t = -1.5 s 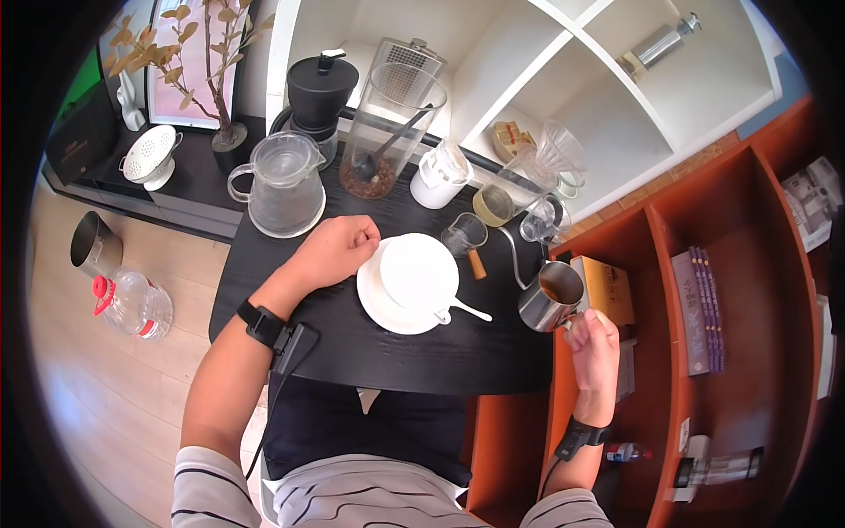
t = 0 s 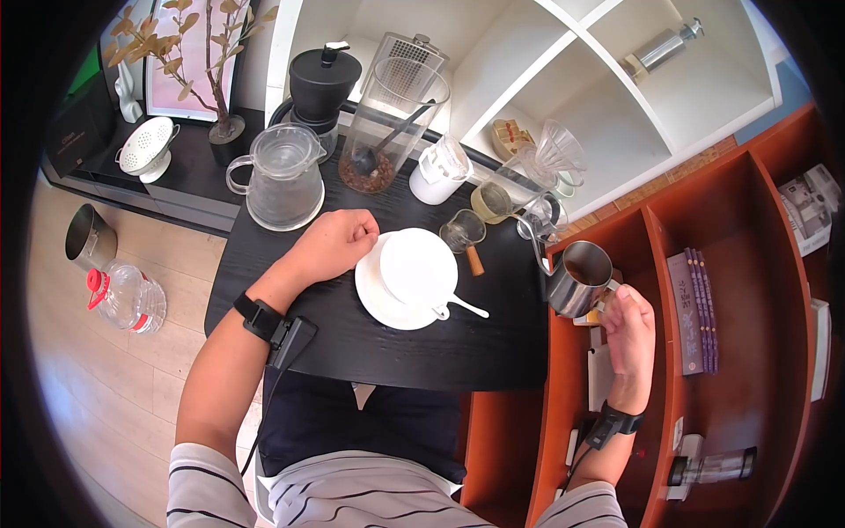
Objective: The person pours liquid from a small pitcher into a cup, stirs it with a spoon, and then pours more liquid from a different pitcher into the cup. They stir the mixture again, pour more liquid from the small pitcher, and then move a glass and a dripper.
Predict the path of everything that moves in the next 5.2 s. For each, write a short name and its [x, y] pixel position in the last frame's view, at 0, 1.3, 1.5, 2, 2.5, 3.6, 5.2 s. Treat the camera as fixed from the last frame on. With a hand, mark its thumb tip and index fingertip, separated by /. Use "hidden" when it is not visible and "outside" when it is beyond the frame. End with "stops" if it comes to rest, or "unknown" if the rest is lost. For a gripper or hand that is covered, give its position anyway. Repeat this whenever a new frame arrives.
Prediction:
stainless steel gooseneck pitcher: [578, 279] [558, 279] [578, 272] [541, 283] [559, 275] [545, 278] [539, 276]
right hand: [622, 283]/[622, 314] [597, 284]/[599, 314] [623, 279]/[621, 312] [578, 285]/[579, 311] [601, 282]/[599, 312] [583, 283]/[583, 310] [576, 281]/[577, 308]

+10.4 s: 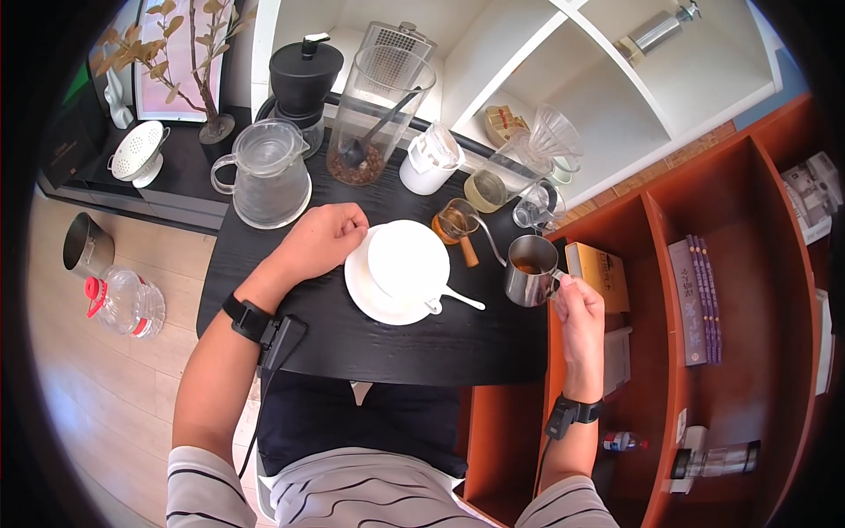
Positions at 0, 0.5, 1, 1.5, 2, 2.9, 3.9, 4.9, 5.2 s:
right hand: [564, 275]/[566, 304] [556, 272]/[559, 302] [558, 267]/[556, 295] [552, 270]/[552, 297] [555, 268]/[554, 297] [559, 272]/[556, 300] [547, 290]/[535, 314] [547, 301]/[540, 303] [549, 304]/[545, 306]

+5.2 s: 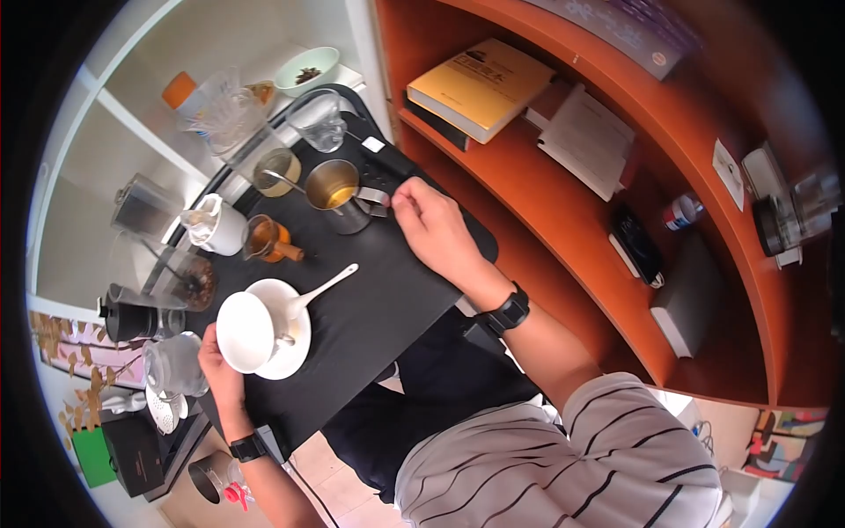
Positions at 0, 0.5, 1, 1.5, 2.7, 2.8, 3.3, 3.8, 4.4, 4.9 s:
left hand: [240, 335]/[236, 324] [243, 335]/[237, 325] [239, 330]/[239, 322] [233, 327]/[237, 324] [236, 367]/[234, 363] stops

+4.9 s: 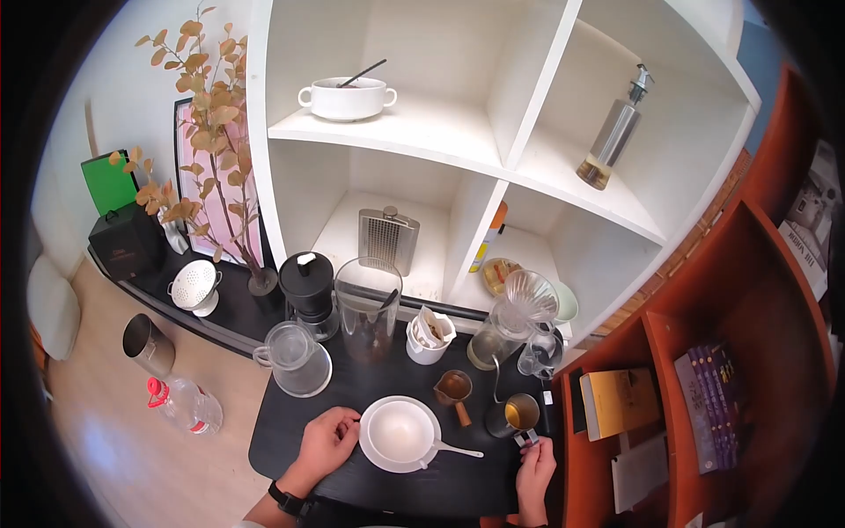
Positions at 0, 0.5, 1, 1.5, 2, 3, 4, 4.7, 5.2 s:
right hand: [536, 443]/[527, 444] [535, 443]/[528, 442] [534, 443]/[527, 441] [536, 442]/[527, 439] [536, 442]/[528, 439] [467, 459]/[469, 445] [465, 442]/[474, 431] [456, 409]/[451, 414] [467, 415]/[459, 415]

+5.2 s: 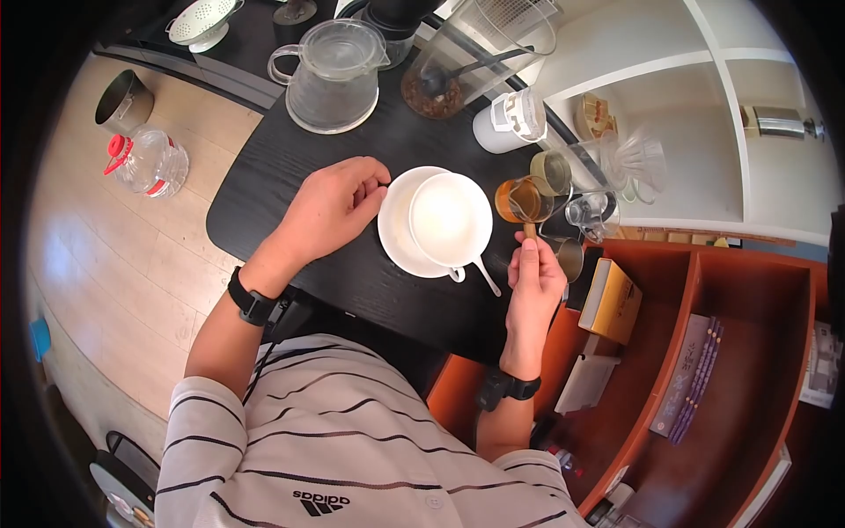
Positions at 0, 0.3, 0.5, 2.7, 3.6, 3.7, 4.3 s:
small glass pitcher with wooden handle: [523, 201] [528, 208] [526, 210] [572, 205] [518, 214] stops
right hand: [528, 237]/[513, 232] [529, 254]/[523, 241] [527, 259]/[524, 244] [564, 258]/[572, 239] [524, 259]/[534, 243] stops

